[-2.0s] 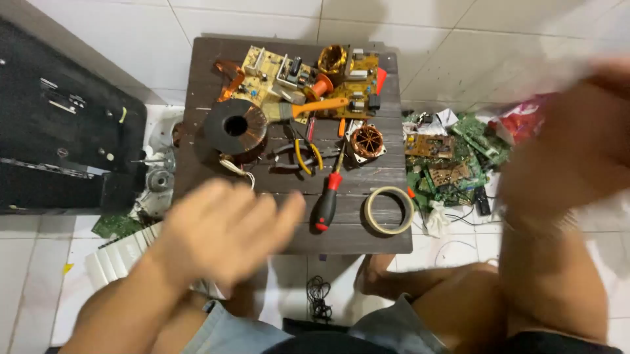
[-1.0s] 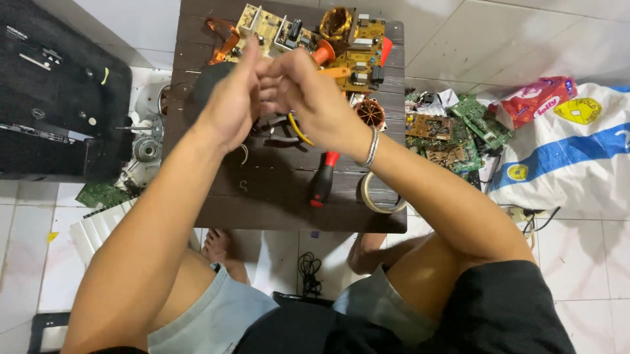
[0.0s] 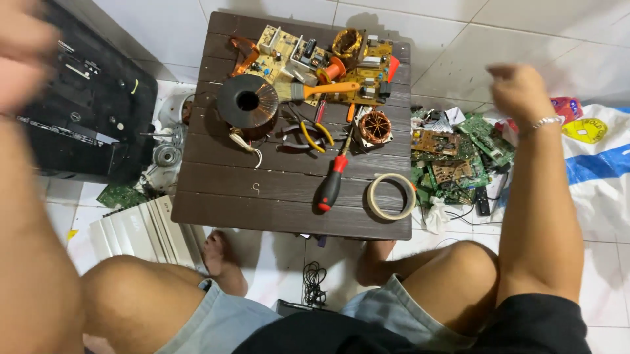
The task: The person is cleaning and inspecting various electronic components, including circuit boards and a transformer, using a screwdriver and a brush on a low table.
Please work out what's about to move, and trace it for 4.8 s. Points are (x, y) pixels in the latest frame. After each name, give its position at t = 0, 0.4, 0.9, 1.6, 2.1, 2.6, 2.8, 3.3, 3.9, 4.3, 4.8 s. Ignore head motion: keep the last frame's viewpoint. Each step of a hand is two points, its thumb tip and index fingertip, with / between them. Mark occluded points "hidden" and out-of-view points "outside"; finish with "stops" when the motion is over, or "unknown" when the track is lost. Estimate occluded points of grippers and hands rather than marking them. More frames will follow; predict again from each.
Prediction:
thin copper wire strand: (297, 109) (304, 122) (324, 123) (317, 114) (276, 83) (274, 75) (272, 69) (264, 69) (263, 60) (259, 49) (256, 67)
left hand: (45, 57)/(52, 49) (335, 145)/(325, 169) (314, 182)/(325, 142) (302, 132)/(310, 123) (276, 110)/(279, 83) (272, 78)/(281, 99) (268, 68)/(281, 90) (244, 66)/(259, 84) (240, 58)/(258, 52) (244, 53)/(264, 55) (246, 58)/(255, 63)
right hand: (503, 90)/(490, 72) (334, 72)/(302, 78) (333, 104)/(333, 122) (452, 6)/(439, 32) (616, 1)/(606, 34) (545, 33)/(532, 24) (412, 67)/(407, 28) (287, 73)/(287, 78) (272, 66)/(272, 64) (276, 48)/(268, 35) (259, 81)/(263, 69)

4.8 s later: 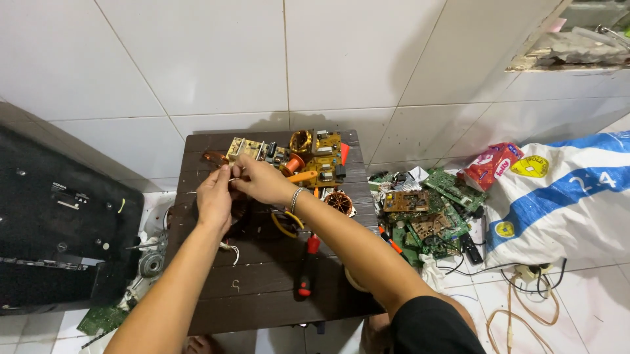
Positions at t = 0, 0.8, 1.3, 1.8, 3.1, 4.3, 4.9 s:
thin copper wire strand: (231, 172) (230, 158) (213, 156) (237, 154) (227, 130) (241, 147) (243, 142)
left hand: (223, 166)/(231, 168) (189, 163)/(205, 169) (202, 159)/(217, 170) (188, 161)/(209, 164) (183, 137)/(201, 151) (236, 153)/(247, 166) (232, 140)/(243, 156)
right hand: (234, 184)/(237, 173) (270, 149)/(273, 150) (253, 127)/(246, 116) (289, 144)/(290, 146) (274, 130)/(278, 130) (250, 150)/(256, 148) (247, 149)/(251, 148)

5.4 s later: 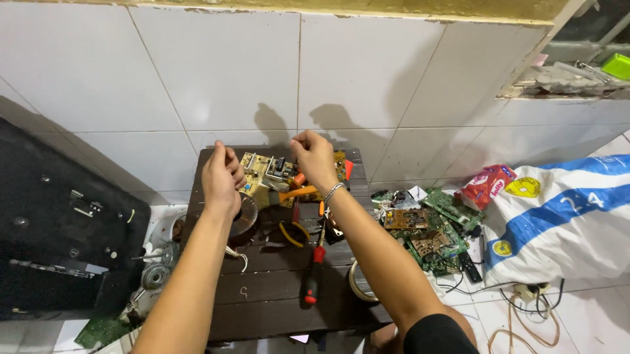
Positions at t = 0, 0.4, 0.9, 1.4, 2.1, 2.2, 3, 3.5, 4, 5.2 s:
thin copper wire strand: (254, 144) (234, 146) (270, 163) (258, 155) (210, 145) (259, 159) (265, 156) (181, 145) (160, 143) (257, 148)
left hand: (216, 140)/(232, 154) (235, 148)/(249, 161) (265, 163)/(271, 172) (218, 158)/(235, 171) (209, 145)/(230, 155) (242, 155)/(257, 167) (264, 151)/(272, 156) (193, 142)/(211, 159) (162, 137)/(182, 154) (265, 152)/(261, 154)
right hand: (290, 147)/(290, 146) (256, 178)/(243, 167) (275, 170)/(277, 170) (299, 155)/(299, 157) (281, 182)/(275, 181) (280, 176)/(279, 174) (270, 170)/(267, 164) (290, 188)/(284, 187) (297, 191)/(292, 189) (274, 154)/(273, 154)

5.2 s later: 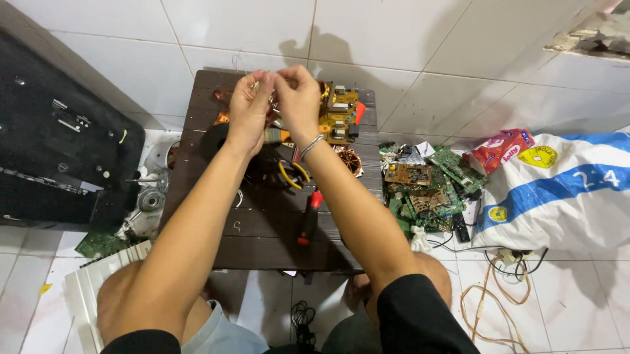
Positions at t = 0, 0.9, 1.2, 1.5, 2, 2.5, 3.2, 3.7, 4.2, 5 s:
thin copper wire strand: (260, 69) (260, 72) (204, 60) (248, 62) (206, 65) (188, 64) (204, 64) (195, 58) (172, 74) (161, 79)
left hand: (268, 74)/(263, 77) (250, 68)/(258, 96) (203, 58)/(218, 82) (258, 73)/(258, 82) (217, 73)/(227, 87) (213, 66)/(229, 83) (210, 69)/(226, 87) (203, 71)/(220, 89) (176, 87)/(187, 99) (158, 94)/(134, 96)
right hand: (278, 79)/(277, 79) (281, 80)/(285, 81) (316, 78)/(313, 80) (272, 88)/(270, 86) (263, 114)/(258, 110) (258, 108)/(255, 114) (257, 119)/(249, 105) (266, 122)/(259, 119) (266, 107)/(262, 108) (242, 130)/(238, 126)

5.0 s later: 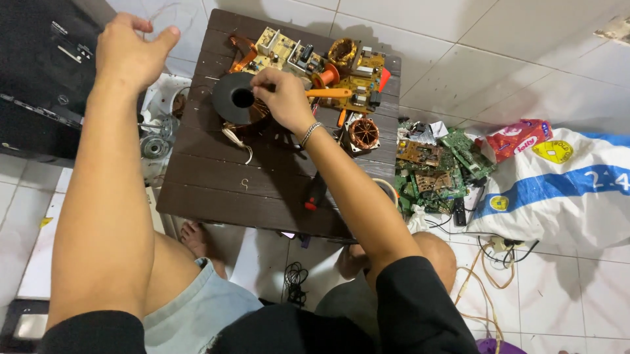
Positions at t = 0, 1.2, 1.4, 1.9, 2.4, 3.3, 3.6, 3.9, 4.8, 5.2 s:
copper-wound toroidal transformer: (242, 101) (246, 102) (244, 102) (243, 102) (243, 94) (267, 94) (282, 94) (274, 97) (289, 101) (289, 101)
thin copper wire strand: (172, 18) (249, 88) hidden hidden hidden hidden hidden (290, 75) (331, 46) (322, 44)
orange-handled paintbrush: (317, 93) (317, 93) (317, 93) (313, 110) (320, 118) stops
left hand: (168, 35)/(141, 33) (228, 90)/(226, 93) (229, 92)/(229, 96) (230, 100)/(231, 104) (235, 96)/(236, 97) (239, 106)/(241, 107) (227, 107)/(228, 109) (226, 108)/(224, 103) (208, 95)/(206, 90) (218, 81)/(217, 76)
right hand: (257, 91)/(254, 86) (264, 85)/(268, 83) (249, 96)/(268, 101) (244, 95)/(264, 93) (247, 89)/(264, 64) (276, 86)/(273, 95) (277, 75)/(279, 88) (302, 63)/(301, 81) (414, 4)/(400, 19) (397, 0)/(389, 12)

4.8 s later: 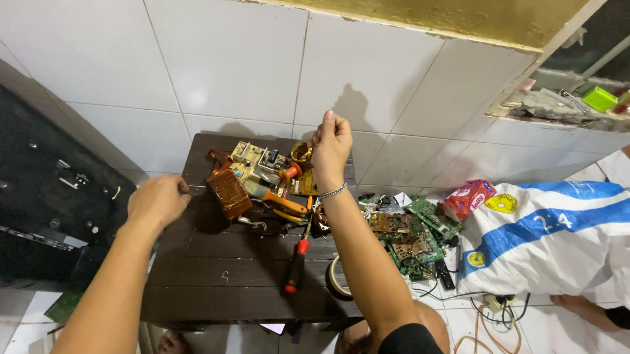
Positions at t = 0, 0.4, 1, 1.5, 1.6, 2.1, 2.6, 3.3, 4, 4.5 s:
thin copper wire strand: (281, 148) (273, 147) (262, 153) (274, 160) (271, 161) (273, 164) (261, 121) (288, 148) (261, 138) (278, 128)
left hand: (186, 198)/(184, 194) (194, 186)/(193, 182) (240, 180)/(240, 160) (269, 190)/(268, 188) (265, 184)/(266, 186) (262, 181)/(263, 179) (259, 136)/(269, 139) (281, 180)/(273, 162) (254, 134)/(261, 125) (252, 135)/(260, 141)
right hand: (332, 113)/(326, 123) (319, 113)/(316, 121) (280, 134)/(280, 136) (284, 134)/(282, 136) (279, 142)/(284, 143) (289, 141)/(296, 154) (255, 187)/(248, 183) (303, 122)/(291, 141) (272, 142)/(264, 155) (315, 123)/(305, 119)

